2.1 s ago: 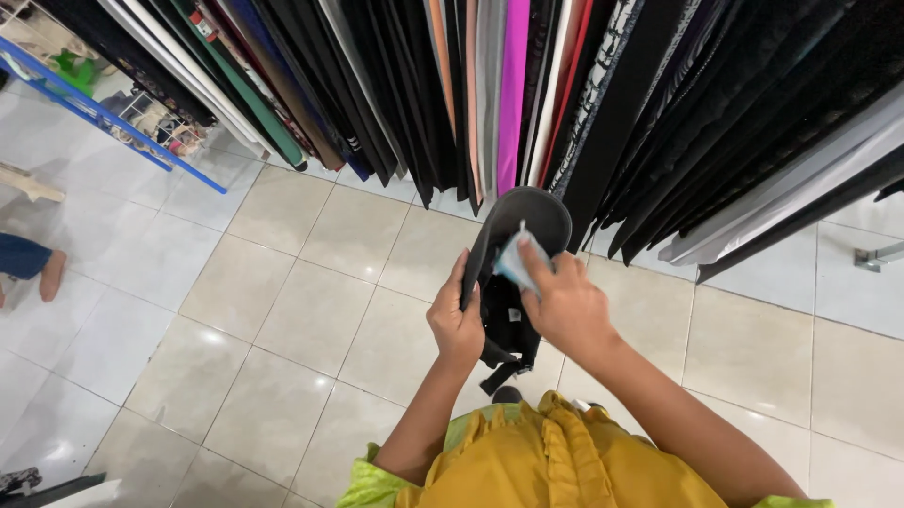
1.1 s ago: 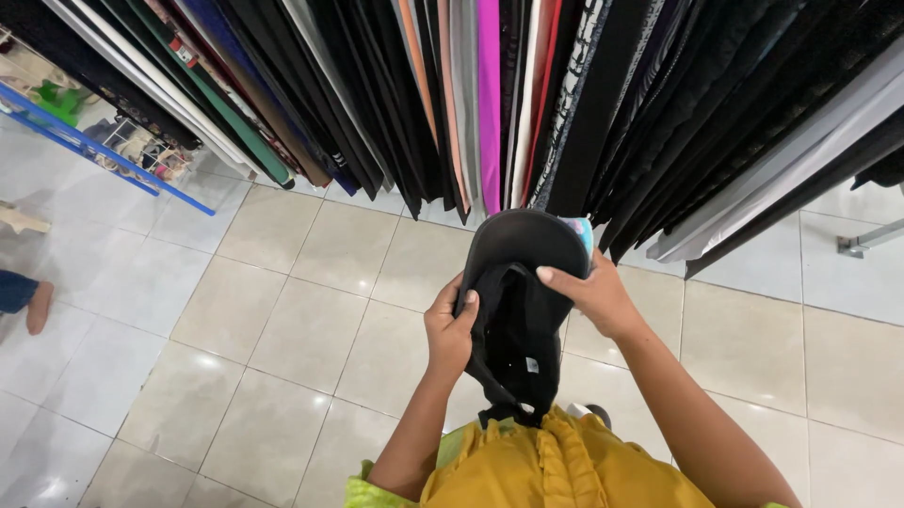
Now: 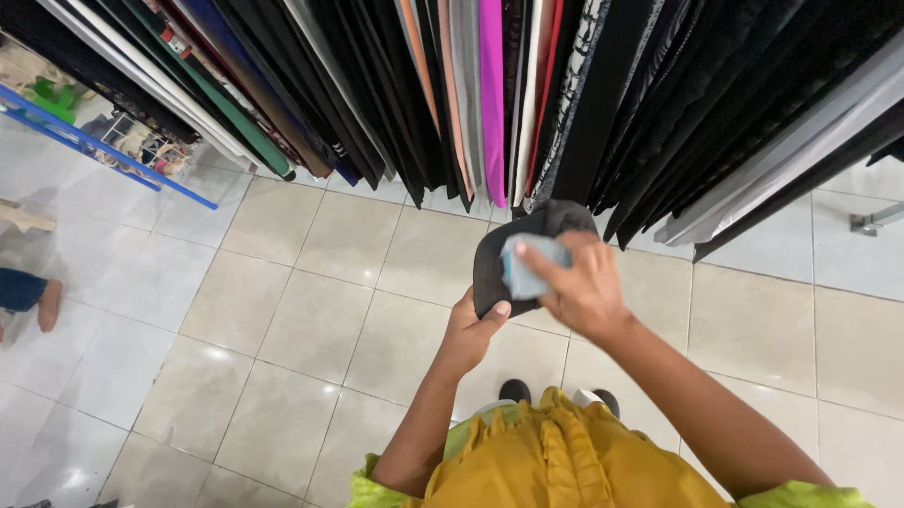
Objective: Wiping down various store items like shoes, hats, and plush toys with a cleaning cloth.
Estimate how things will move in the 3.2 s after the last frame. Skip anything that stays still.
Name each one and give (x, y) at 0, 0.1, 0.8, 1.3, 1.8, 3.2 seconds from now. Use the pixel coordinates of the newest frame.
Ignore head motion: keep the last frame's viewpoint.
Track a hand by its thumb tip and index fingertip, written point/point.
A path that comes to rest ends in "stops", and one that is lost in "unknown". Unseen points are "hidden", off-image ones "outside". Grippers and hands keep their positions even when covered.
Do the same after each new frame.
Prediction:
black baseball cap: (525, 258) (523, 274) (547, 276) (538, 273) (513, 259) (566, 246)
blue and grey cleaning sponge: (531, 265) (549, 232) (595, 208) (611, 207) (544, 257) (590, 323)
left hand: (502, 307)/(502, 284) (507, 312)/(506, 295) (500, 312)/(502, 294) (484, 300)/(486, 282) (481, 290)/(480, 267) (529, 232)/(578, 219)
right hand: (544, 285)/(521, 250) (557, 250)/(545, 212) (611, 228)/(597, 195) (622, 235)/(620, 193) (565, 275)/(543, 238) (599, 321)/(602, 308)

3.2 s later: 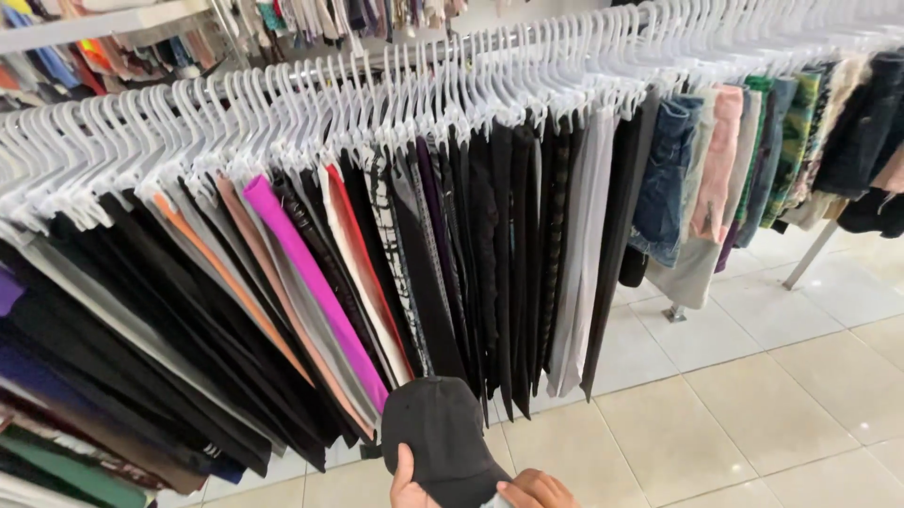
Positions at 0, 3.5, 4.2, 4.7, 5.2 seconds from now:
blue and grey cleaning sponge: (497, 501) (470, 148) (527, 337) outside (457, 431)
navy Pearly Gates cap: hidden outside (464, 360) (436, 470) (443, 507)
right hand: (505, 494)/(498, 480) (473, 93)/(480, 93) (520, 381)/(509, 334) (451, 485)/(411, 490) (466, 451)/(431, 442)

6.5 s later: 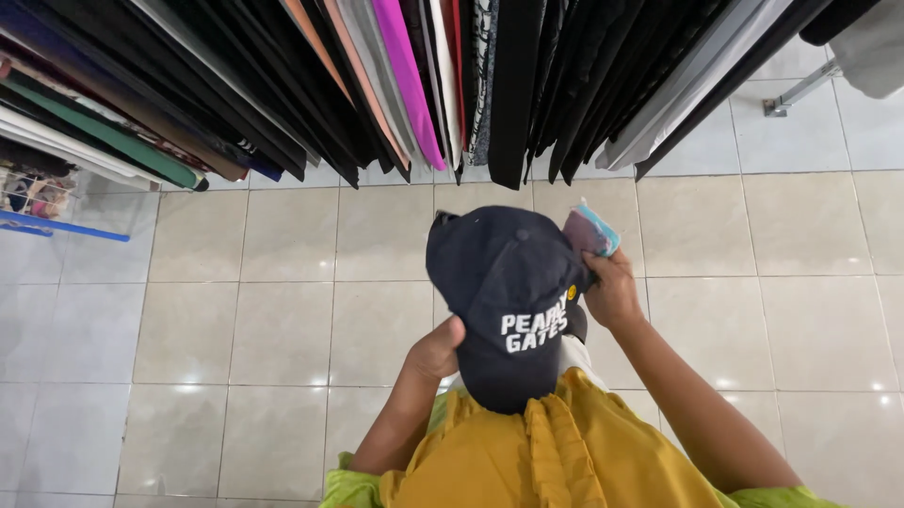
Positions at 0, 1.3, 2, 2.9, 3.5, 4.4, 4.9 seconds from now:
blue and grey cleaning sponge: (592, 230) (545, 238) (539, 218) (569, 234) (553, 239) (491, 275) (538, 259)
navy Pearly Gates cap: (506, 299) (501, 310) (509, 294) (511, 295) (515, 302) (522, 313) (500, 303)
left hand: (466, 320)/(496, 284) (503, 356)/(514, 317) (482, 265)/(533, 260) (520, 315)/(526, 290) (522, 323)/(529, 287) (528, 327)/(535, 304) (503, 326)/(509, 263)
right hand: (587, 257)/(582, 232) (561, 250)/(533, 230) (565, 238)/(542, 201) (561, 268)/(538, 244) (556, 257)/(523, 246) (517, 273)/(472, 269) (561, 264)/(524, 241)

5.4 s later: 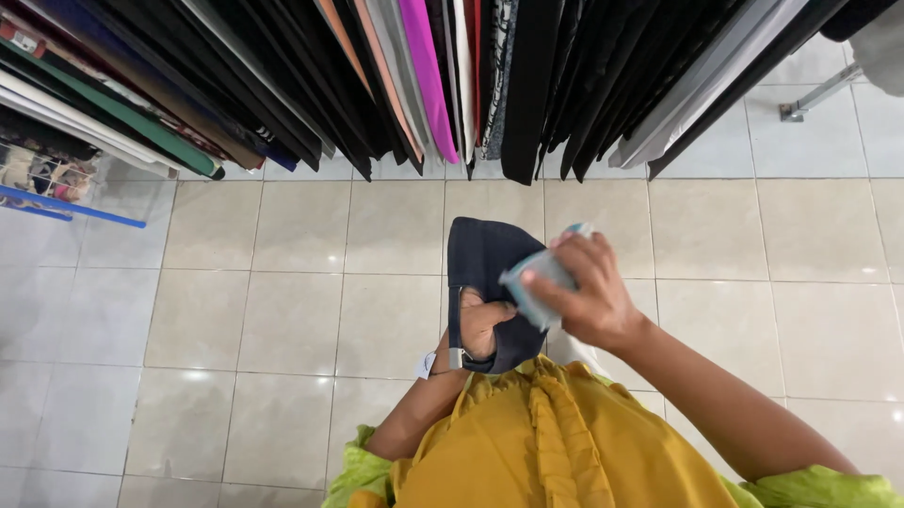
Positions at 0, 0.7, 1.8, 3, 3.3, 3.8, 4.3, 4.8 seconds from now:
blue and grey cleaning sponge: (538, 286) hidden (514, 362) (512, 226) (538, 239) (548, 242) (525, 262) (562, 238)
navy Pearly Gates cap: (497, 289) (530, 323) (524, 238) (546, 271) (552, 277) (542, 271) (532, 252) (556, 279)
left hand: (510, 311)/(513, 258) (513, 344)/(527, 267) (486, 276)/(501, 257) (505, 331)/(495, 265) (502, 330)/(493, 263) (496, 317)/(486, 257) (486, 302)/(469, 249) (497, 313)/(496, 259)
right hand: (568, 268)/(541, 251) (548, 280)/(525, 268) (524, 336)/(514, 330) (527, 249)/(521, 227) (546, 251)/(534, 232) (549, 266)/(537, 242) (538, 290)/(521, 254) (561, 205)/(562, 197)

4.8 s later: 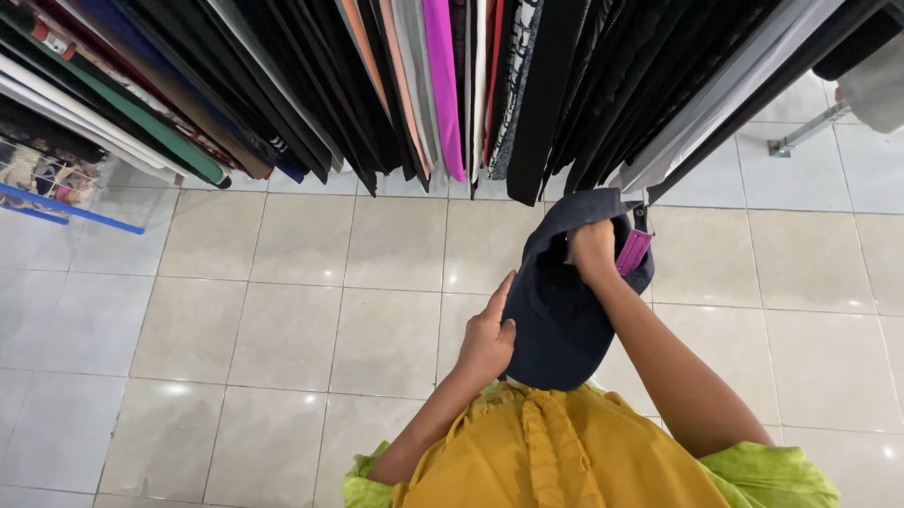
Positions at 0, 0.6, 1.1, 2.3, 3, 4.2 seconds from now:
blue and grey cleaning sponge: (571, 250) (553, 254) (529, 276) (516, 274) (525, 228) (602, 226)
navy Pearly Gates cap: (568, 289) (553, 295) (528, 248) (512, 245) (539, 265) (556, 237)
left hand: (509, 322)/(509, 269) (500, 315)/(497, 265) (480, 294)/(468, 251) (458, 286)/(449, 247) (479, 295)/(476, 257) (521, 252)/(519, 232)
right hand: (570, 217)/(570, 209) (555, 272)/(558, 247) (534, 308)/(523, 278) (533, 309)/(511, 275) (530, 243)/(527, 217) (569, 236)/(591, 195)

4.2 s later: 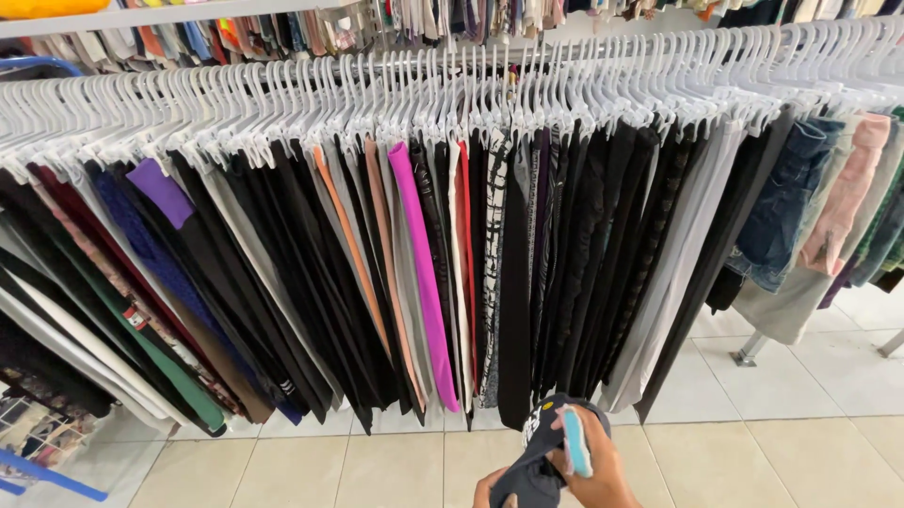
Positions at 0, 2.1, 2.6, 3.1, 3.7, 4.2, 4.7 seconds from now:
blue and grey cleaning sponge: (575, 442) outside outside outside (541, 374) (483, 418) (441, 456)
navy Pearly Gates cap: (544, 459) outside outside hidden hidden hidden hidden
red and navy visor: hidden outside outside outside (478, 321) (458, 417) (447, 448)
right hand: (549, 454)/(559, 412) outside unknown

